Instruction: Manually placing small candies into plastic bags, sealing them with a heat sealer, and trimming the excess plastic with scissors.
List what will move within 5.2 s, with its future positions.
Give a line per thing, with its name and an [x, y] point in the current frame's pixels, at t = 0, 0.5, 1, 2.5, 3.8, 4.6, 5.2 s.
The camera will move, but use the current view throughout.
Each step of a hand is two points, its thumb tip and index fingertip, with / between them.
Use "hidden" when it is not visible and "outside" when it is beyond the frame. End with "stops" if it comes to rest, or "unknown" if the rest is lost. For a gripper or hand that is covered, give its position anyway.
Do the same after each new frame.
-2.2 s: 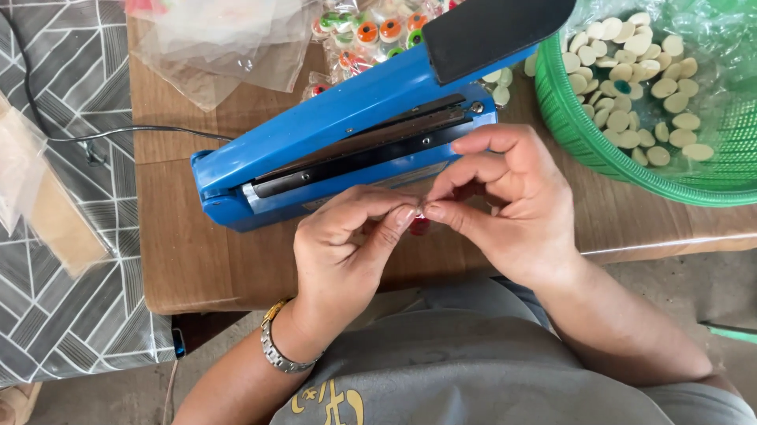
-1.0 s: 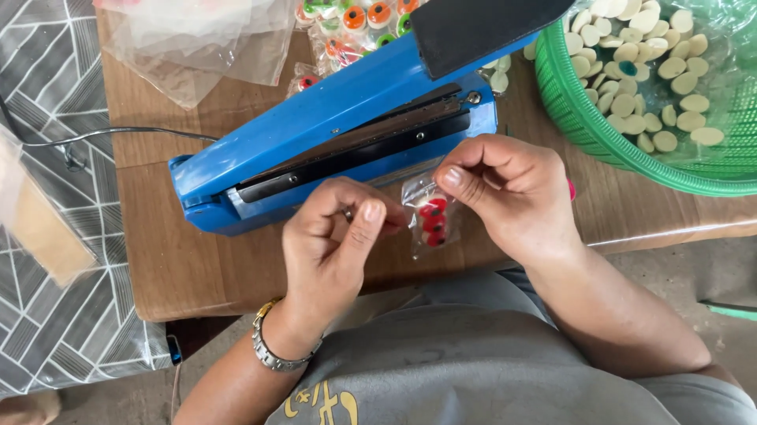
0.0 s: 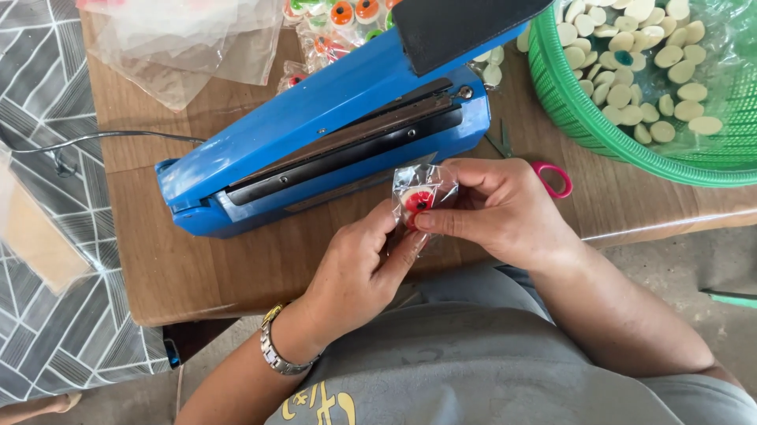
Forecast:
small clear packet of red eyeball candies: [420, 203] [503, 81] stops
stack of long clear plastic bags: hidden hidden hidden [31, 203] outside [19, 244] [419, 235]
long tan pack of plastic bags: [33, 229] [33, 229] [33, 229] [33, 229] outside outside outside
left hand: [423, 236]/[428, 219] [428, 251]/[418, 226] [376, 230]/[394, 226] [13, 217]/outside [14, 242]/outside outside/[30, 332] [369, 293]/[358, 226]
right hand: [416, 221]/[414, 204] [518, 78]/[516, 83] [580, 107]/[581, 130] [521, 197]/[513, 184] [506, 207]/[497, 191] [449, 275]/[428, 206] [457, 214]/[460, 206]

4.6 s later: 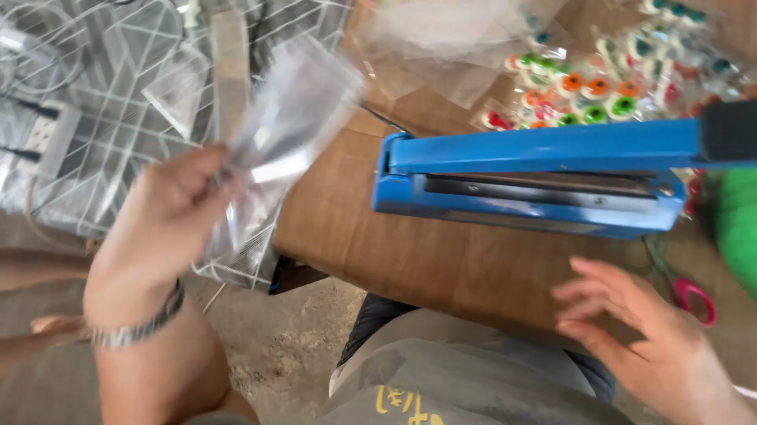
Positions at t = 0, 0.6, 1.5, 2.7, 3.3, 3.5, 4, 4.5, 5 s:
stack of long clear plastic bags: [274, 142] [553, 285] [506, 246] [512, 244] [447, 253] [433, 242] [414, 229] [413, 229] [453, 255]
left hand: [234, 184]/[244, 207] [480, 314]/[504, 251] [459, 299]/[428, 219] [426, 251]/[431, 229] [463, 307]/[479, 219] [440, 224]/[478, 214] [466, 246]/[475, 224] [466, 254]/[457, 196] [404, 245]/[389, 210]
right hand: [571, 334]/[583, 264] [597, 285]/[605, 278] [573, 269]/[593, 254] [580, 272]/[596, 250] [546, 300]/[563, 290] [540, 327]/[539, 294] [527, 331]/[522, 286] [512, 307]/[516, 285] [532, 311]/[527, 271]

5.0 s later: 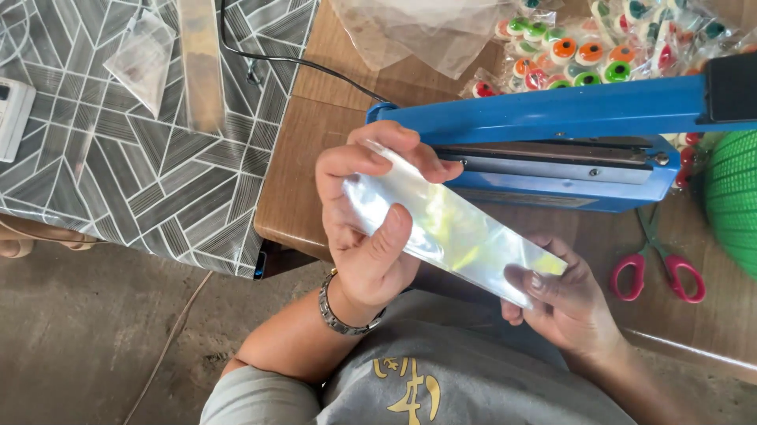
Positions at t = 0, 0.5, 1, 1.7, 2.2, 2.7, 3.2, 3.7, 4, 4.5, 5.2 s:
stack of long clear plastic bags: [450, 227] [460, 231] [447, 230] [457, 222] [462, 225] [452, 220] [456, 221] [462, 224] [459, 225] [457, 226] [417, 206]
left hand: [401, 210]/[384, 172] [420, 224]/[406, 193] [401, 243]/[368, 154] [409, 168]/[350, 100] [432, 201]/[372, 125] [409, 173]/[339, 111] [414, 192]/[366, 137] [404, 189]/[368, 146] [401, 191]/[379, 153] [397, 193]/[376, 161] [308, 132]/[309, 115]
right hand: [529, 283]/[523, 244] [534, 271]/[523, 232] [518, 257]/[520, 237] [550, 280]/[549, 247] [554, 277]/[546, 236] [543, 267]/[545, 238] [546, 269]/[545, 229] [551, 273]/[546, 224] [549, 276]/[540, 224] [546, 277]/[537, 222] [536, 285]/[530, 236]

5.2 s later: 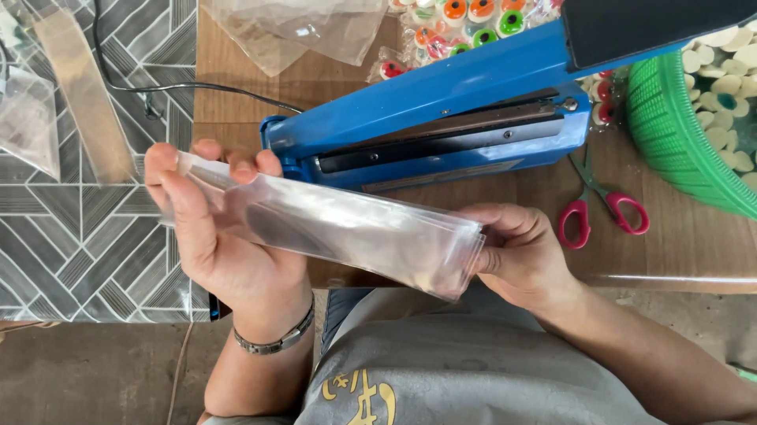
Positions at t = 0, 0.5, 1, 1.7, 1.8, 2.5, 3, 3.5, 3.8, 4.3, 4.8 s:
stack of long clear plastic bags: [325, 222] [304, 217] [385, 227] [421, 218] [420, 213] [405, 211] stops
left hand: [170, 181]/[169, 160] [151, 203]/[143, 181] [288, 236]/[257, 195] [332, 228]/[335, 227] [328, 228]/[331, 223] [307, 230]/[307, 218] [303, 234]/[296, 213] [301, 234]/[298, 216] [303, 234]/[298, 218] stops
right hand: [475, 266]/[460, 216] [475, 264]/[430, 201] [468, 237]/[456, 211] [482, 214]/[486, 195] [497, 204]/[497, 188] [497, 199]/[495, 182] [507, 197]/[507, 184] [504, 198]/[505, 184] [504, 198]/[506, 185] [497, 200]/[499, 187] [499, 201]/[502, 185]

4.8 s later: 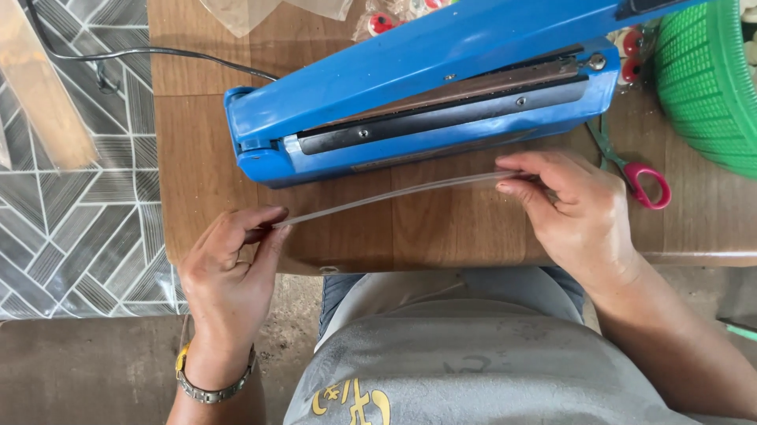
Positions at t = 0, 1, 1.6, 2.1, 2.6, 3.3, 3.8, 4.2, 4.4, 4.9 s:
stack of long clear plastic bags: [396, 194] [391, 193] [387, 199] [384, 187] [392, 205] [393, 185] [431, 211] [536, 247] [535, 258] [494, 210]
left hand: [287, 224]/[278, 214] [285, 226]/[269, 204] [284, 228]/[272, 208] [276, 221]/[273, 216] [284, 222]/[275, 211] [290, 222]/[281, 216] [310, 264]/[294, 232] [493, 254]/[514, 215] [520, 243]/[528, 246] [474, 174]/[496, 141]
right hand: [501, 180]/[505, 163] [502, 180]/[505, 163] [497, 181]/[500, 165] [495, 177]/[499, 169] [496, 178]/[498, 164] [494, 174]/[498, 166] [546, 195]/[549, 186] [638, 274]/[633, 239] [707, 203]/[675, 193] [519, 325]/[508, 288]

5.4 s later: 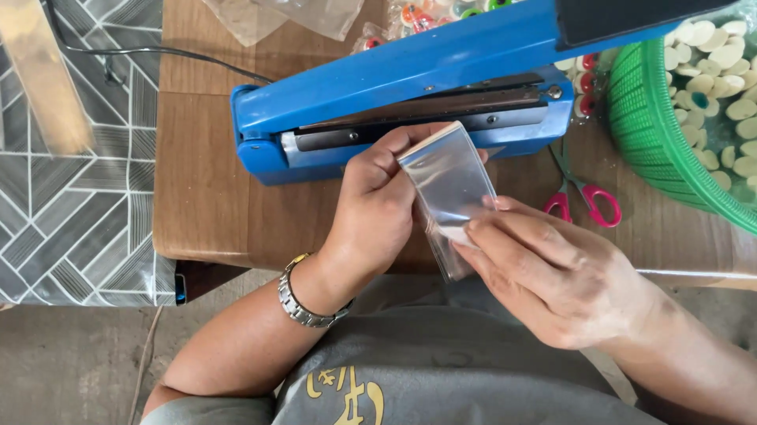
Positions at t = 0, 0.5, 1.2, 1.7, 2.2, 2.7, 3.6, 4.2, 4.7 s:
stack of long clear plastic bags: [452, 195] [460, 203] [494, 208] [488, 199] [521, 294] [508, 305] [455, 161] [457, 178] [468, 180]
left hand: [441, 159]/[457, 131] [422, 189]/[443, 140] [460, 241]/[453, 207] [444, 221]/[436, 225] [494, 303]/[504, 293] [503, 269]/[501, 254] [450, 204]/[444, 181] [451, 218]/[453, 201] [448, 219]/[452, 200]
right hand: [459, 254]/[465, 243] [476, 244]/[492, 239] [530, 204]/[532, 192] [535, 197]/[535, 182] [520, 227]/[503, 219] [486, 239]/[468, 225] [509, 213]/[496, 240] [531, 217]/[514, 188] [511, 214]/[501, 200]

